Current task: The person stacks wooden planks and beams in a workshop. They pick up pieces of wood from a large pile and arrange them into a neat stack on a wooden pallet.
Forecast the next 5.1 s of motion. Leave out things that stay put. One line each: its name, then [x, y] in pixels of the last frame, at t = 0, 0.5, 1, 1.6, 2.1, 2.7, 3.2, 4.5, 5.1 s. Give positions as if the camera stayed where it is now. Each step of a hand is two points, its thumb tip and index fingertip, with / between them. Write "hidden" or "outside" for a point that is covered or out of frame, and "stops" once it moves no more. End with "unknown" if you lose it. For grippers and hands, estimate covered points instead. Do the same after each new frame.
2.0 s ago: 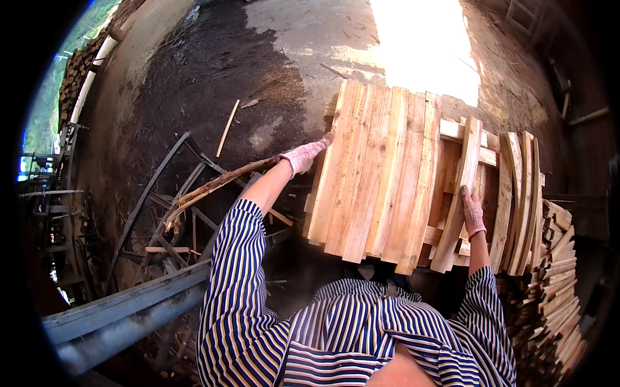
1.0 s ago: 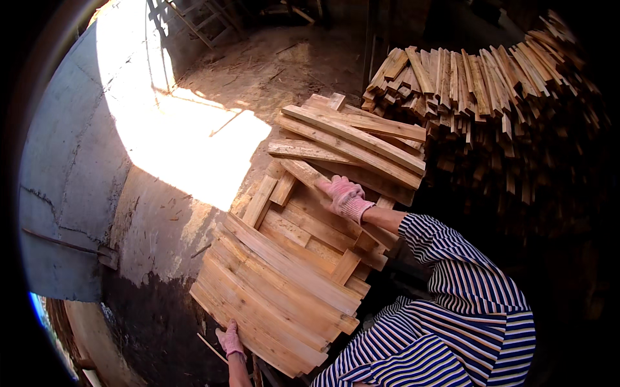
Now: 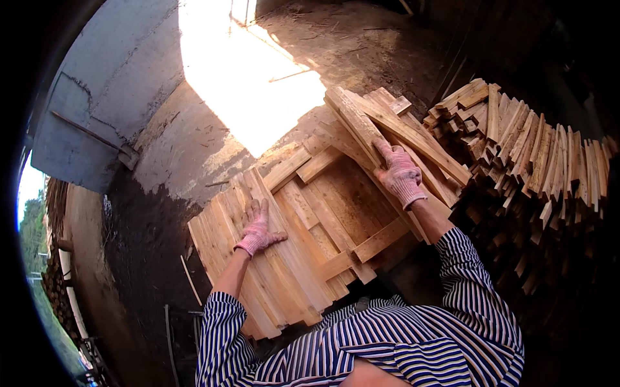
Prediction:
wide yellowish wooden plank: [387, 160] [393, 164] [383, 174] [310, 219] stops
speckled wooden slat: hidden hidden [377, 174] [377, 174] [356, 187] [318, 215] stops
long pale wooden slat: [412, 138] [412, 138] [412, 138] [412, 138] [412, 138] [401, 129] [325, 202] [328, 208] [328, 208]
reddish wooden slats: hidden hidden hidden [391, 164] [391, 164] [391, 164] [391, 164] [342, 202] [343, 200]
right hand: [376, 172]/[375, 143] [316, 205]/[327, 183] [377, 180]/[370, 158] [309, 214]/[315, 194] [365, 192]/[358, 179] [395, 137]/[394, 112] [315, 196]/[323, 175] [332, 204]/[341, 188] [409, 140]/[405, 118]

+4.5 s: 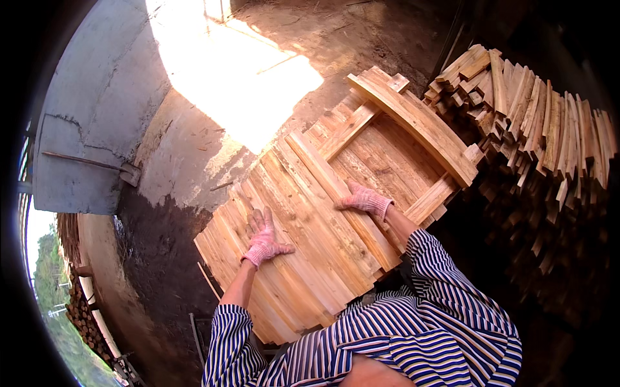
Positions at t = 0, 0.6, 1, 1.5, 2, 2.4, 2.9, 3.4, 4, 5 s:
golden wooden plank: [417, 128] [428, 116] [401, 151] [365, 197] [363, 188] [363, 188] hidden hidden hidden hidden
bundle of thick wooden planks: hidden hidden [545, 122] [545, 122] [545, 122] [545, 122] [545, 130] [538, 121] [516, 158] [410, 112]
left hand: [293, 252]/[264, 209] [291, 253]/[261, 209] [289, 252]/[261, 208] [301, 247]/[275, 207] [299, 229]/[278, 197] [295, 214]/[270, 194] [511, 126]/[508, 118] [531, 120]/[515, 124] [519, 151]/[501, 151] [413, 157]/[402, 117]
right hand: [335, 204]/[344, 183] [411, 123]/[404, 99] [377, 156]/[377, 133] [372, 191]/[391, 169] [437, 212]/[458, 207] [530, 189]/[518, 194] [549, 176]/[529, 166] [542, 131]/[542, 144] [526, 169]/[514, 165] [425, 141]/[417, 117]

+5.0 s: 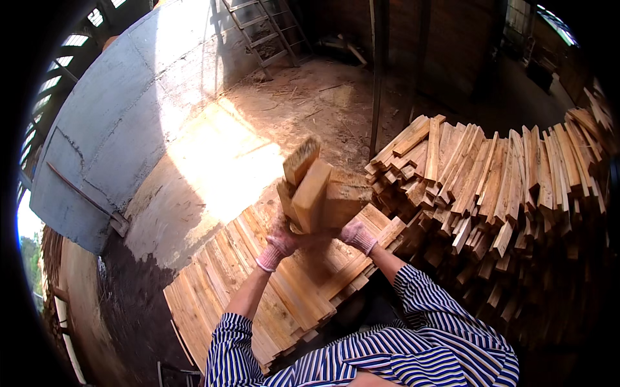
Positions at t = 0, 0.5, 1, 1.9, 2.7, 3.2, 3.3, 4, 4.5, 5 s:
bundle of thick wooden planks: [318, 198] [290, 201] [270, 265] [282, 256] [304, 235] [320, 241] [314, 228] stops
bundle of narrow wooden slats: hidden hidden hidden hidden [460, 165] [460, 165] [460, 165] [470, 159] [469, 168] [446, 202]
left hand: [315, 236]/[302, 204] [270, 216]/[277, 208] [242, 264]/[251, 257] [262, 242]/[269, 237] [294, 235]/[280, 222] [279, 242]/[274, 227] [303, 223]/[296, 209] [444, 183]/[445, 192] [458, 178]/[452, 186] [438, 222]/[430, 221]
right hand: [323, 222]/[316, 203] [308, 215]/[314, 183] [328, 232]/[335, 204] [293, 264]/[301, 238] [300, 243]/[307, 217] [319, 230]/[328, 214] [352, 217]/[366, 197] [451, 189]/[475, 182] [446, 204]/[466, 199] [452, 215]/[439, 214]

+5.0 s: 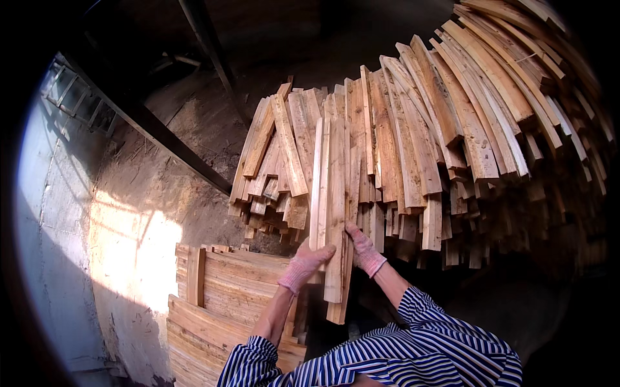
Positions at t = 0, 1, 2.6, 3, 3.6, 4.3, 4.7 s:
bundle of narrow wooden slats: [333, 213] [187, 280] [240, 318] [244, 229] [248, 296] stops
smooth pale wooden plank: [289, 145] [289, 145] [289, 145] [289, 145] [288, 137] [257, 264] [246, 282]
left hand: [335, 248]/[328, 240] [205, 311]/[198, 301] [188, 326]/[210, 318] [199, 248]/[223, 231] [262, 226]/[277, 228] [229, 258]/[240, 250] [214, 296]/[199, 295]
right hand: [349, 223]/[334, 223] [212, 312]/[191, 273] [233, 313]/[229, 294] [257, 286]/[251, 246] [284, 164]/[292, 145] [276, 289]/[265, 257] [238, 291]/[235, 271]

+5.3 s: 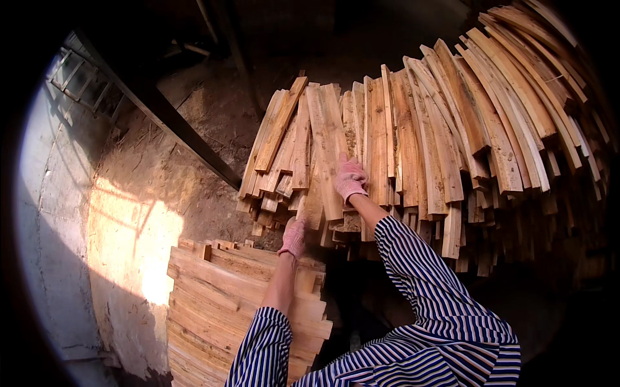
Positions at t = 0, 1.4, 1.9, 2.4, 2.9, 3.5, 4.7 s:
bunch of wooden beams: [329, 155] [205, 226] [172, 308] [242, 329] [242, 338] [238, 351] [343, 297]
broad tan wooden plank: hidden [209, 221] [176, 324] [244, 258] [253, 239] [254, 274] [250, 277]
left hand: [304, 214]/[302, 214] [217, 290]/[224, 274] [178, 352]/[179, 340] [205, 340]/[216, 326] [206, 339]/[220, 328] [206, 347]/[219, 331] [239, 244]/[229, 235]
right hand: [333, 173]/[348, 156] [295, 344]/[287, 289] [238, 373]/[212, 334] [253, 272]/[241, 257] [232, 243]/[240, 222] [232, 273]/[236, 246] [332, 332]/[331, 316]

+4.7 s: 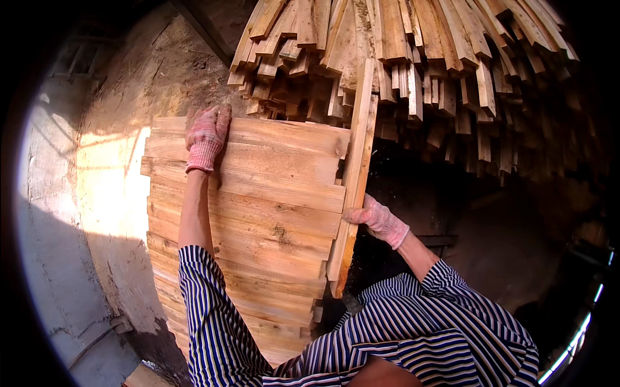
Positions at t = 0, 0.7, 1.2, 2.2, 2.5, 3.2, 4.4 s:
bunch of wooden beams: [355, 184] [365, 173] [379, 216] [349, 288] [335, 329] [332, 337] [330, 256]
left hand: [229, 111]/[217, 108] [184, 245]/[156, 246] [242, 382]/[250, 374] [246, 378]/[254, 368] [246, 377]/[253, 367] [248, 379]/[255, 367] [245, 384]/[252, 370]
right hand: [352, 210]/[346, 194] [366, 200]/[362, 190] [374, 223]/[368, 221] [338, 308]/[336, 297] [335, 347]/[335, 337] [323, 363]/[323, 359] [328, 287]/[323, 278]

